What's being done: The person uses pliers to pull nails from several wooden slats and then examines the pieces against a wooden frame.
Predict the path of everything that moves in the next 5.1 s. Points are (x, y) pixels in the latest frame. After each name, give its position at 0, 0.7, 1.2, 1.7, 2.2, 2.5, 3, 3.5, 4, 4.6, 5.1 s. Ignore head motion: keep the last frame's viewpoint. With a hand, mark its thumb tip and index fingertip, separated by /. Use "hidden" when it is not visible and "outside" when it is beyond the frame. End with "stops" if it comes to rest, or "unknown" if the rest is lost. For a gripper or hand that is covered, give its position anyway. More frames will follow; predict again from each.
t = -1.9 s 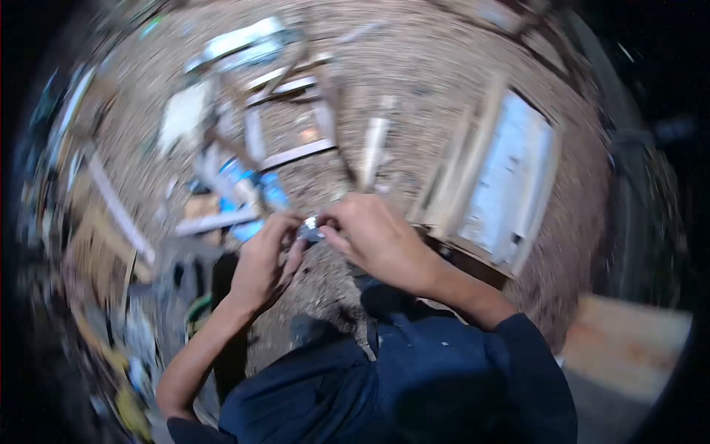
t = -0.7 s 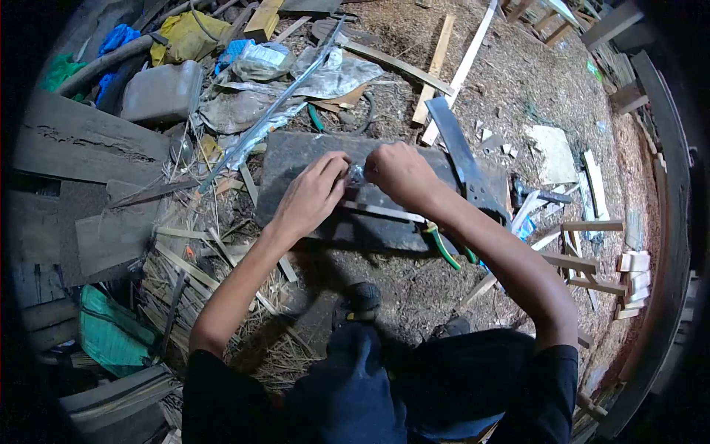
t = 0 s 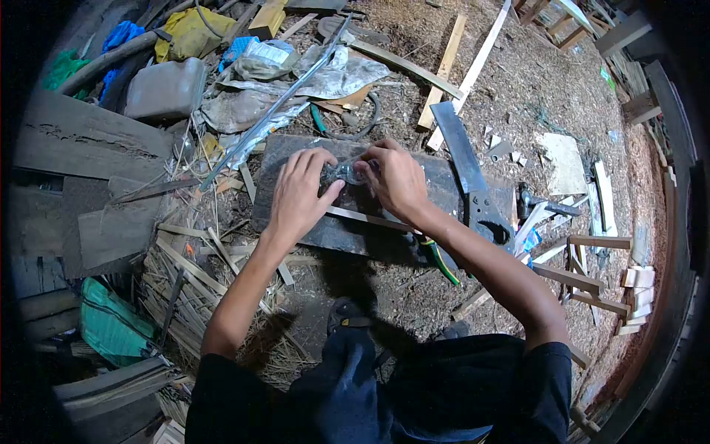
thin pale wooden slat: (369, 219) (369, 219) (369, 219) (350, 220) (353, 212) (355, 210) stops
small metal nail: hidden (398, 205) (411, 232) (415, 233) (420, 232) (418, 231) hidden hidden hidden (423, 232) hidden
left hand: (338, 183)/(331, 165) (391, 210)/(391, 203) (405, 235)/(405, 230) (409, 238)/(411, 233) (419, 233)/(417, 228) (419, 230)/(417, 227) (424, 231)/(418, 228) (423, 233)/(417, 228) (421, 234)/(417, 229) (418, 233)/(414, 231) (416, 236)/(413, 236)
right hand: (361, 165)/(365, 161) (400, 205)/(404, 213) (421, 238)/(424, 230) (422, 241)/(425, 236) (425, 238)/(429, 232) (423, 239)/(428, 231) (422, 240)/(430, 230) (424, 239)/(428, 228) (423, 239)/(428, 228) (431, 258)/(460, 229) (425, 276)/(449, 245)

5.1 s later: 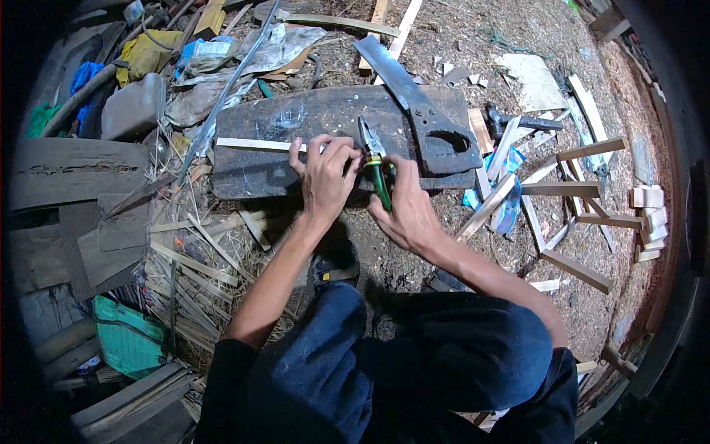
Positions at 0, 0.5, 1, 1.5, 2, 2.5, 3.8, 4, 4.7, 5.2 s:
thin pale wooden slat: (287, 147) (286, 145) (287, 146) (292, 135) (302, 162) (304, 178) (311, 188) stops
green-handled pliers: (375, 162) (370, 165) (371, 162) (380, 156) (395, 158) (391, 161) (396, 170) (396, 177) (400, 161) (385, 167)
left hand: (359, 159)/(354, 158) (358, 158)/(353, 156) (358, 158)/(354, 154) (353, 157)/(355, 145) (368, 159)/(365, 147) (355, 164)/(365, 151) (365, 172)/(357, 164) (367, 171)/(357, 159) (366, 170)/(355, 158) (361, 167)/(357, 160)
right hand: (375, 196)/(391, 157) (371, 200)/(384, 164) (372, 198)/(383, 165) (382, 189)/(395, 151) (395, 193)/(412, 153) (395, 197)/(408, 159) (400, 205)/(411, 166) (399, 212)/(410, 172) (399, 197)/(412, 160) (389, 199)/(397, 167)

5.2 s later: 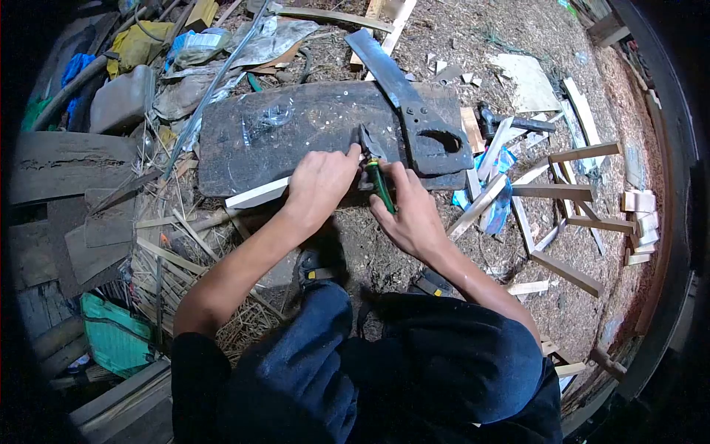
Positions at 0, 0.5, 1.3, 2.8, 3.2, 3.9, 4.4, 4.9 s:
thin pale wooden slat: (298, 181) (298, 181) (300, 180) (303, 179) (301, 177) (274, 151) (291, 167) (327, 199)
green-handled pliers: (373, 165) (376, 167) (378, 159) (383, 153) (386, 164) (380, 156) (358, 131) (358, 131)
small metal nail: hidden hidden hidden hidden hidden (353, 116) (357, 161) (307, 128)
left hand: (348, 165)/(344, 158) (349, 167)/(339, 158) (351, 167)/(337, 160) (353, 168)/(338, 159) (358, 171)/(341, 159) (332, 136)/(317, 121) (344, 173)/(339, 158) (345, 175)/(339, 174)
right hand: (377, 199)/(386, 166) (381, 209)/(381, 170) (385, 201)/(385, 160) (385, 195)/(390, 156) (392, 202)/(395, 162) (385, 193)/(390, 152) (373, 170)/(374, 158) (372, 157)/(371, 130)

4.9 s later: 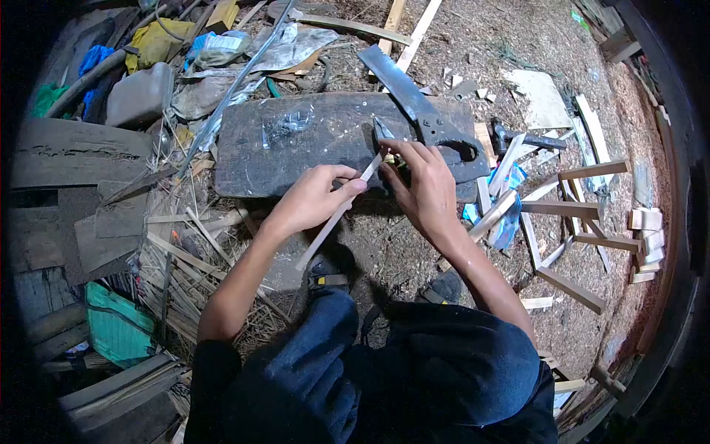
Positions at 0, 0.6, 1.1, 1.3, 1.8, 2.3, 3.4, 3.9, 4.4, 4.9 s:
thin pale wooden slat: (343, 208) (295, 133) (280, 144) (276, 146) (277, 148) (285, 148) (285, 150) (284, 153) (289, 133) (281, 153)
small metal nail: (327, 137) (270, 97) (224, 137) (223, 140) (220, 142) (228, 137) (228, 142) (227, 149) (235, 108) (226, 149)
small metal nail: hidden hidden hidden hidden (328, 109) (357, 157) (354, 159) stops
left hand: (362, 185)/(355, 183) (294, 124)/(293, 126) (269, 142)/(267, 137) (268, 142)/(265, 138) (266, 145)/(264, 140) (284, 147)/(274, 140) (286, 149)/(273, 142) (292, 155)/(269, 150) (344, 169)/(342, 152) (339, 167)/(338, 159)
right hand: (388, 168)/(389, 143) (335, 186)/(336, 167) (314, 120)/(311, 112) (302, 117)/(304, 110) (331, 106)/(340, 100) (366, 159)/(366, 150) (361, 162)/(363, 156) (362, 164)/(362, 154) (368, 164)/(362, 151) (366, 168)/(360, 154)

